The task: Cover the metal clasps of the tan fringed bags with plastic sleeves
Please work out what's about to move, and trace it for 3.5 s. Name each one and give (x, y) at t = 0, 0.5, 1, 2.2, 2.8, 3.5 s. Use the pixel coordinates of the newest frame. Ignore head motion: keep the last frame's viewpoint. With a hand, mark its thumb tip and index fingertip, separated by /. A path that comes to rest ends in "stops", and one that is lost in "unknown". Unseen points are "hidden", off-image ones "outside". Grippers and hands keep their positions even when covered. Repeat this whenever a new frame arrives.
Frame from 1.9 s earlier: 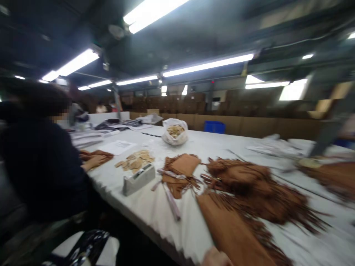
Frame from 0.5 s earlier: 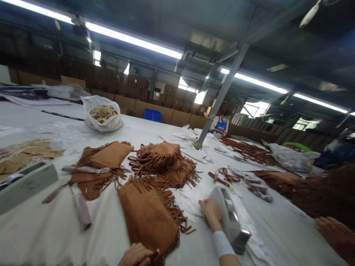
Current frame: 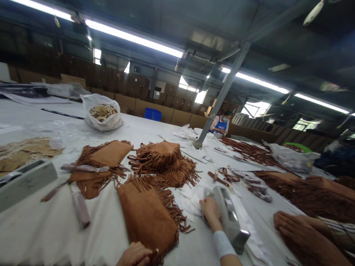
tan fringed suede bag: hidden (148, 218) (145, 216) (144, 210) (143, 218) (144, 215)
small translucent plastic sleeve: (199, 199) (191, 202) (179, 206) (155, 229) outside outside

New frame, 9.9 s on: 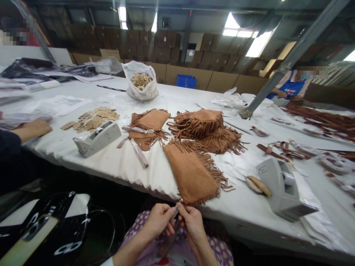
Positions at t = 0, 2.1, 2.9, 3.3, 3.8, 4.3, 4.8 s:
left hand: (180, 204)/(176, 218) (180, 213)/(174, 225) (176, 212)/(178, 220) (174, 204)/(172, 207) (176, 206)/(176, 215) (174, 202)/(172, 215) (173, 211)/(176, 217)
right hand: (177, 202)/(177, 211) (299, 234)/(293, 241) (177, 208)/(179, 221) (176, 206)/(180, 221) (177, 210)/(178, 222) (190, 215)/(188, 215) (177, 215)/(188, 199)

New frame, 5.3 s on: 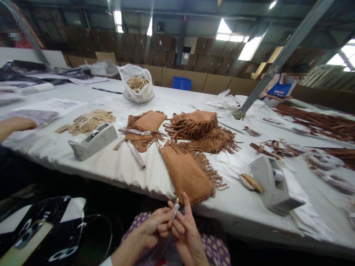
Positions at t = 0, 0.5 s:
left hand: (175, 209)/(173, 213) (169, 207)/(173, 204)
right hand: (178, 211)/(184, 194) (188, 206)/(186, 198)

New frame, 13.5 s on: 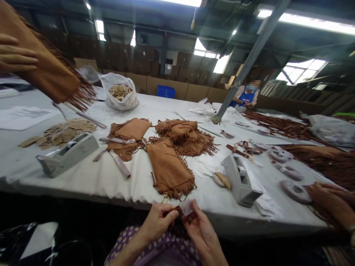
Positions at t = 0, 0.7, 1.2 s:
small translucent plastic sleeve: (187, 208) (188, 205) (199, 206)
left hand: (178, 210)/(175, 224) (175, 218)/(175, 193) (171, 221)/(176, 218)
right hand: (193, 200)/(193, 201) (180, 207)/(178, 207) (188, 209)/(188, 204)

